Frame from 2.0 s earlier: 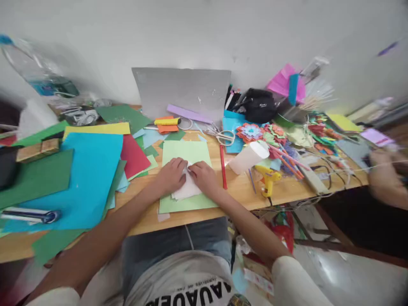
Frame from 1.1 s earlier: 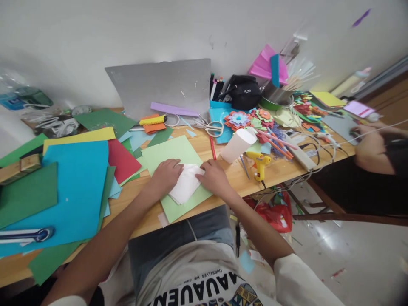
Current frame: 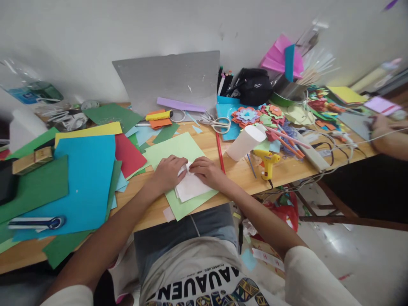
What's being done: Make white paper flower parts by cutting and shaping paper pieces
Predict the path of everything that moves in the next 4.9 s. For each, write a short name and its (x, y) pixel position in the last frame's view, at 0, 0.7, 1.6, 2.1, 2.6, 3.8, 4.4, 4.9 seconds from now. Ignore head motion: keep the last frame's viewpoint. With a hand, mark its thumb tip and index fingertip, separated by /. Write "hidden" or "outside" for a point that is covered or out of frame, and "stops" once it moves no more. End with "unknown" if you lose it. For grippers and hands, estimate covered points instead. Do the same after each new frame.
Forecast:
white tissue paper: (191, 184) (192, 184) (201, 172) (199, 174) (197, 177) (196, 174) (189, 175) (187, 174)
left hand: (186, 170)/(188, 164) (187, 174)/(194, 169) (190, 172)/(191, 169) (190, 172)/(192, 169) (187, 172)/(191, 167) (194, 175)/(187, 171) (187, 174)/(187, 170) (181, 170)/(181, 165)
right hand: (194, 171)/(188, 174) (198, 191)/(193, 174) (201, 156)/(201, 153) (198, 159)/(194, 158) (199, 164)/(190, 166) (201, 168)/(203, 161) (195, 173)/(188, 172) (189, 183)/(187, 172)

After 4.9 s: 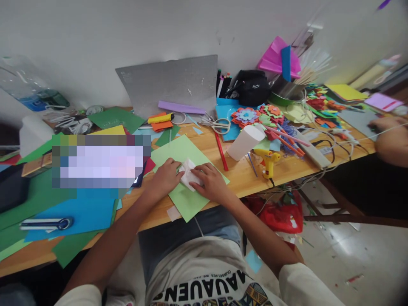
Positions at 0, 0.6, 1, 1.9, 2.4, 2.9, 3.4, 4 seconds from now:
white tissue paper: (189, 175) (192, 176) (194, 177) (200, 177) (198, 177) (199, 178) (196, 176) (191, 174)
left hand: (183, 171)/(183, 166) (186, 172)/(187, 166) (189, 176)/(188, 168) (197, 182)/(195, 172) (195, 177)/(195, 175) (194, 175)/(195, 173) (192, 173)/(198, 168) (184, 179)/(189, 182)
right hand: (191, 183)/(189, 173) (197, 168)/(195, 168) (198, 171)/(194, 164) (207, 172)/(206, 166) (201, 172)/(201, 163) (206, 174)/(207, 165) (202, 173)/(196, 171) (195, 175)/(192, 171)

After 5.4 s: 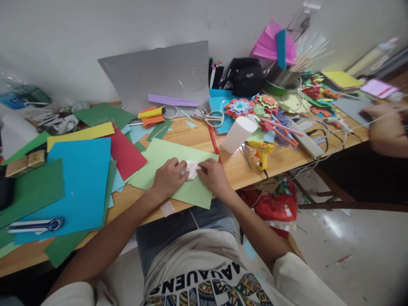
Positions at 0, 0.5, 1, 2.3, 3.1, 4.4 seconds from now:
left hand: (187, 173)/(185, 170) (187, 174)/(189, 163) (183, 172)/(186, 170) (185, 172)/(185, 173) (186, 173)/(186, 174) (185, 173)/(187, 160)
right hand: (198, 170)/(196, 167) (192, 165)/(188, 166) (188, 173)/(184, 166) (192, 176)/(184, 172) (192, 170)/(186, 163) (192, 172)/(185, 167)

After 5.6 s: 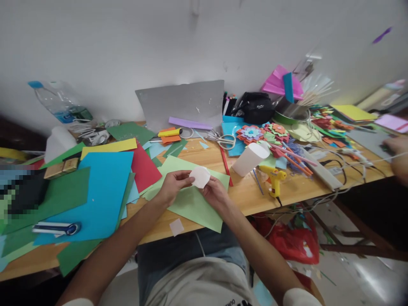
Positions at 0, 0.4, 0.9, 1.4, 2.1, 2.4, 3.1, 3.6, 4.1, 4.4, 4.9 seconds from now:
white tissue paper: (200, 177) (195, 184) (193, 183) (192, 184) (191, 182) (192, 182) (190, 183) (191, 184) (193, 186) (196, 186) (192, 185)
left hand: (197, 179)/(194, 173) (195, 184)/(196, 167) (193, 180)/(191, 175) (192, 182)/(190, 175) (190, 177)/(190, 172) (190, 176)/(190, 169) (192, 179)/(191, 176) (193, 179)/(189, 174) (196, 179)/(193, 175) (193, 178)/(196, 178) (185, 178)/(186, 177)
right hand: (200, 178)/(198, 171) (199, 187)/(196, 183) (195, 183)/(193, 182) (193, 182)/(191, 178) (195, 177)/(192, 177) (197, 178)/(194, 179) (194, 182)/(193, 178) (196, 182)/(199, 180) (198, 183)/(199, 184) (201, 178)/(198, 182) (207, 179)/(208, 177)

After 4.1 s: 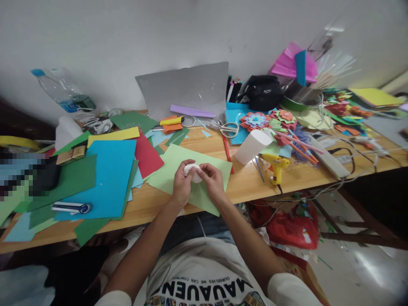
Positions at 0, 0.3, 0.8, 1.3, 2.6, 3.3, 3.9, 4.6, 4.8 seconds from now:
white tissue paper: (193, 173) (196, 173) (192, 172) (192, 171) (211, 171) (192, 162) (185, 167) (190, 180) (191, 180)
light green paper sheet: (192, 178) (192, 178) (192, 178) (192, 178) (194, 179) (205, 189) stops
yellow hot glue gun: (277, 164) (277, 164) (277, 164) (277, 164) (277, 164) (277, 164) (277, 164) (283, 160) (295, 165)
left hand: (196, 166)/(193, 163) (193, 164)/(196, 165) (185, 164)/(187, 164) (185, 169)/(187, 165) (197, 197)/(196, 185) (185, 170)/(182, 160) (189, 162)/(189, 162) (195, 181)/(194, 177) (194, 181)/(194, 177)
right hand: (197, 169)/(199, 170) (201, 165)/(198, 168) (206, 165)/(208, 164) (201, 171)/(201, 172) (215, 168)/(212, 169) (193, 158)/(193, 161) (232, 166)/(232, 164) (277, 163)/(278, 171) (285, 167)/(287, 176)

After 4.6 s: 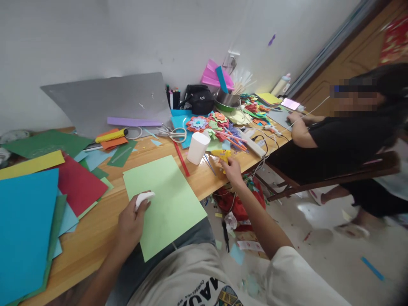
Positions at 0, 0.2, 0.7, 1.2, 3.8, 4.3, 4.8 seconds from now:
yellow hot glue gun: (223, 156) (230, 157) (177, 164) (144, 172) hidden hidden hidden
right hand: (220, 159)/(223, 165) (226, 160)/(229, 167) (177, 173)/(177, 173) (145, 178)/(156, 183) unknown

